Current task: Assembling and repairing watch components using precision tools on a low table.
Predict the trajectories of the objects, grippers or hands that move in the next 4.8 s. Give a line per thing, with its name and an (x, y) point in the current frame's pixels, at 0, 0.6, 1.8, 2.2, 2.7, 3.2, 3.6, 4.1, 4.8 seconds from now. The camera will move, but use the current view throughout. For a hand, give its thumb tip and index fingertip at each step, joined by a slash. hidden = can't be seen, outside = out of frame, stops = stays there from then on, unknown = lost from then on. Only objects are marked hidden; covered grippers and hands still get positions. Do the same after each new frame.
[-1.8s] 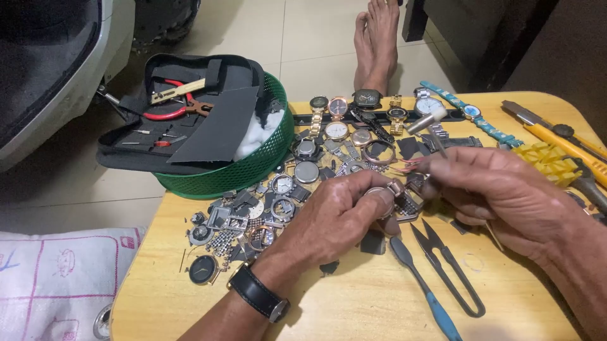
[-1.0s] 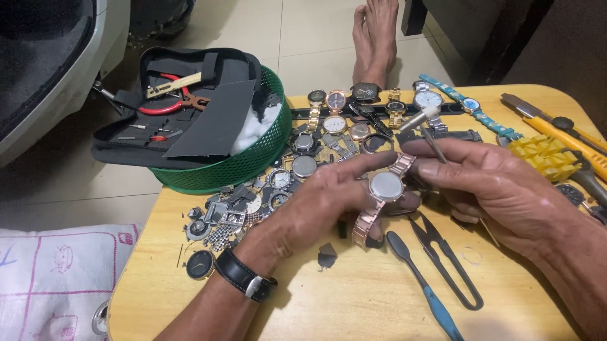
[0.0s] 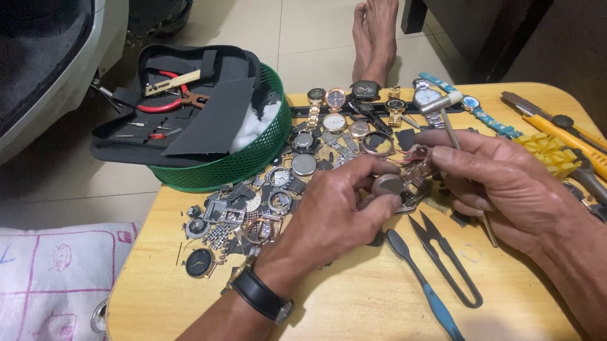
small watchmaker's hammer: (453, 138) (446, 147) (440, 142) (450, 147) (435, 144) (425, 157) (424, 159) (441, 137) (426, 154)
rose-gold watch with link bracelet: (388, 188) (381, 181) (368, 194) (347, 180) (333, 158) (310, 173) stops
rectangular watch case with mesh band: (410, 195) (410, 195) (410, 195) (410, 195) (410, 195) (408, 187) (403, 167) (383, 177) (383, 177)
left hand: (391, 204)/(396, 180) (395, 193)/(387, 185) (386, 201)/(384, 184) (373, 170)/(369, 169) (341, 157)/(338, 143) (418, 202)/(395, 181) (402, 185)/(387, 171) (351, 165)/(346, 150) (373, 156)/(371, 159)
right hand: (442, 152)/(420, 139) (430, 178)/(417, 156) (435, 156)/(418, 170) (453, 140)/(418, 151) (447, 162)/(448, 141) (440, 174)/(438, 156) (439, 175)/(434, 163) (455, 157)/(451, 141) (439, 172)/(441, 161)

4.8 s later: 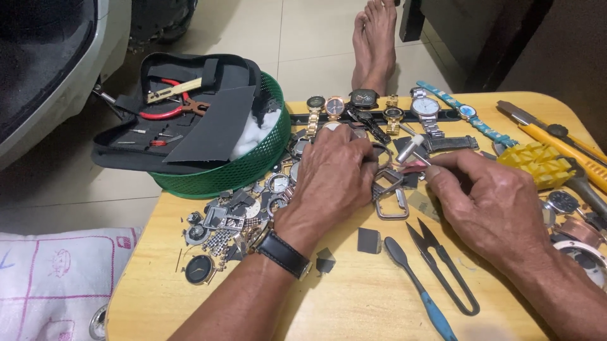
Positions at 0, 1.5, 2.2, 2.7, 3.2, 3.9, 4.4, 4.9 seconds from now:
small watchmaker's hammer: (424, 160) (432, 154) (409, 230) (424, 202) (427, 200) (410, 225) (413, 218) (433, 188)
rectangular watch case with mesh band: (383, 183) (397, 175) (389, 180) stops
round silver watch case: hidden hidden (353, 176) (350, 175) (364, 180) (377, 192) (377, 203) (371, 197)
square metal watch frame: (392, 204) (394, 197) (406, 194) stops
left hand: (372, 161)/(370, 164) (408, 205)/(403, 190) (327, 173)/(310, 164) (347, 179)/(335, 161) (354, 177)/(352, 182) (371, 194)/(384, 156) (379, 208)/(385, 208) (379, 211)/(386, 213)
right hand: (436, 177)/(439, 167) (440, 169)/(447, 163) (400, 224)/(408, 218) (411, 200)/(417, 194) (412, 197)/(421, 194) (396, 214)/(400, 191) (409, 214)/(406, 204) (431, 186)/(436, 172)

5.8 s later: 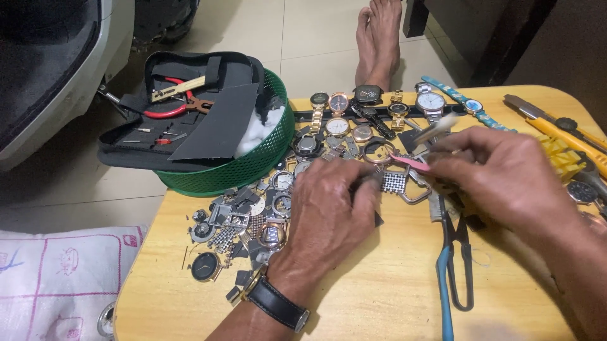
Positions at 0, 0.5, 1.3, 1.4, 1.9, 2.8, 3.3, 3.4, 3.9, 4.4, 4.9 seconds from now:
small watchmaker's hammer: (448, 144) (439, 143) (458, 161) (465, 154) (454, 145) (420, 182) (422, 177) (422, 175) (423, 169) (432, 172) (472, 173)
rose-gold watch with link bracelet: (312, 174) (312, 174) (312, 174) (312, 174) (312, 174) (312, 174) (312, 174) (312, 174) (337, 157) (344, 159) (344, 159)
round silver watch case: (363, 184) (309, 149) hidden hidden hidden hidden hidden hidden hidden hidden hidden
pink tweezers: (415, 164) (415, 164) (421, 168) (425, 154) (422, 160) (415, 160) stops
round rose-gold watch case ring: (379, 152) (379, 152) (379, 152) (378, 148) (393, 131) stops
left hand: (371, 184)/(376, 184) (311, 150)/(311, 138) (371, 189)/(374, 194) (370, 189)/(374, 197) (383, 196)/(383, 201) (391, 207)/(393, 208) (397, 204)/(392, 203) (395, 200)/(393, 207) (375, 180)/(375, 172) (384, 196)/(388, 207) (373, 188)/(379, 187)
right hand: (436, 169)/(436, 157) (428, 158)/(426, 171) (444, 182)/(453, 185) (448, 177)/(449, 180) (446, 151)/(438, 172) (408, 202)/(413, 204) (419, 195)/(416, 205) (417, 191)/(414, 200) (417, 187)/(413, 199) (409, 191)/(412, 186) (481, 136)/(443, 139)

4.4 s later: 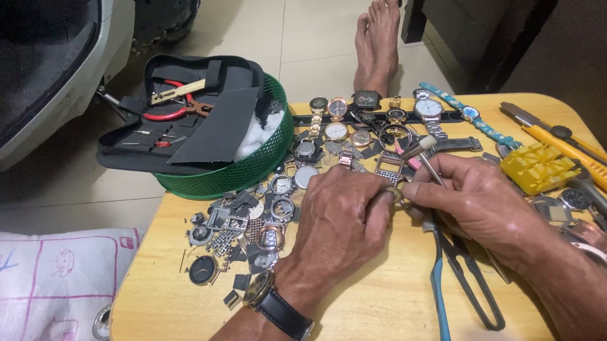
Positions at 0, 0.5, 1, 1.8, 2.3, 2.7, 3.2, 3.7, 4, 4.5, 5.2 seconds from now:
small watchmaker's hammer: (433, 174) (473, 175) (487, 138) (449, 167) (440, 169) (440, 169) (440, 169) (440, 169) (440, 169) (440, 169) hidden
rose-gold watch with link bracelet: (345, 163) (345, 163) (346, 167) (345, 167) hidden hidden hidden hidden hidden (326, 175) (326, 175)
rectangular watch case with mesh band: (388, 169) (388, 169) (388, 169) (388, 169) (388, 169) (392, 169) (371, 172) (348, 175) (350, 171) (388, 180) (398, 182)
pink tweezers: (414, 162) (414, 162) (414, 162) (414, 162) (426, 149) (443, 144) (439, 147) (443, 147) stops
small dark sandpaper square: (378, 227) (378, 227) (378, 227) (378, 227) (378, 227) (378, 227) (378, 227) (397, 212) (399, 212) (402, 211) (406, 211)
left hand: (384, 198)/(389, 209) (374, 190)/(380, 189) (335, 163)/(339, 142) (343, 170)/(338, 151) (396, 184)/(375, 171) (407, 187)/(380, 171) (359, 152)/(362, 170) (340, 173)/(349, 186) (337, 169)/(346, 180) (403, 192)/(397, 190) (392, 185)/(396, 187)
right hand: (410, 193)/(413, 189) (481, 140)/(444, 142) (489, 153)/(494, 123) (426, 185)/(444, 178) (446, 169)/(457, 178) (459, 163)/(473, 174) (456, 160)/(467, 156) (412, 203)/(412, 204) (393, 216)/(395, 216) (407, 190)/(403, 158) (428, 136)/(426, 133)

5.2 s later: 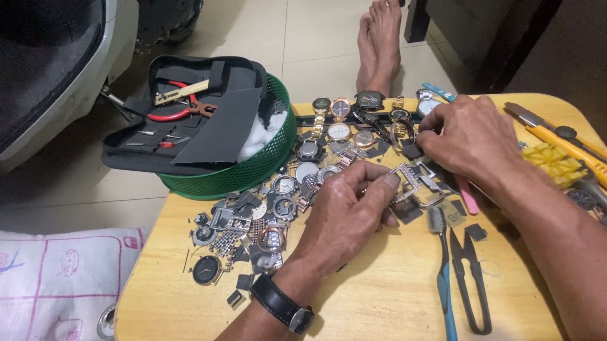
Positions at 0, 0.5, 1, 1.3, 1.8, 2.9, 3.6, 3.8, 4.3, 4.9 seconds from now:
rectangular watch case with mesh band: (402, 182) (402, 183) (397, 178) (400, 177) (402, 185) (379, 180) (366, 173) (367, 170) (387, 173) (384, 171)
small steel pin punch: hidden hidden (403, 128) (426, 136) (438, 152) (433, 158) (436, 161) (414, 171) (398, 167) (398, 173)
left hand: (395, 186)/(399, 187) (394, 183)/(399, 185) (387, 180)/(392, 174) (388, 182)/(395, 180) (387, 199)/(392, 188) (368, 193)/(359, 148) (354, 187)/(349, 142) (358, 175)/(356, 146) (374, 169)/(384, 149) (365, 167)/(379, 150)
right hand: (431, 136)/(428, 133) (431, 128)/(442, 145) (421, 137)/(412, 131) (430, 160)/(440, 130) (438, 164)/(448, 133) (432, 169)/(441, 140) (430, 171)/(438, 157) (416, 179)/(425, 169) (410, 181)/(401, 171) (410, 182)/(407, 179)

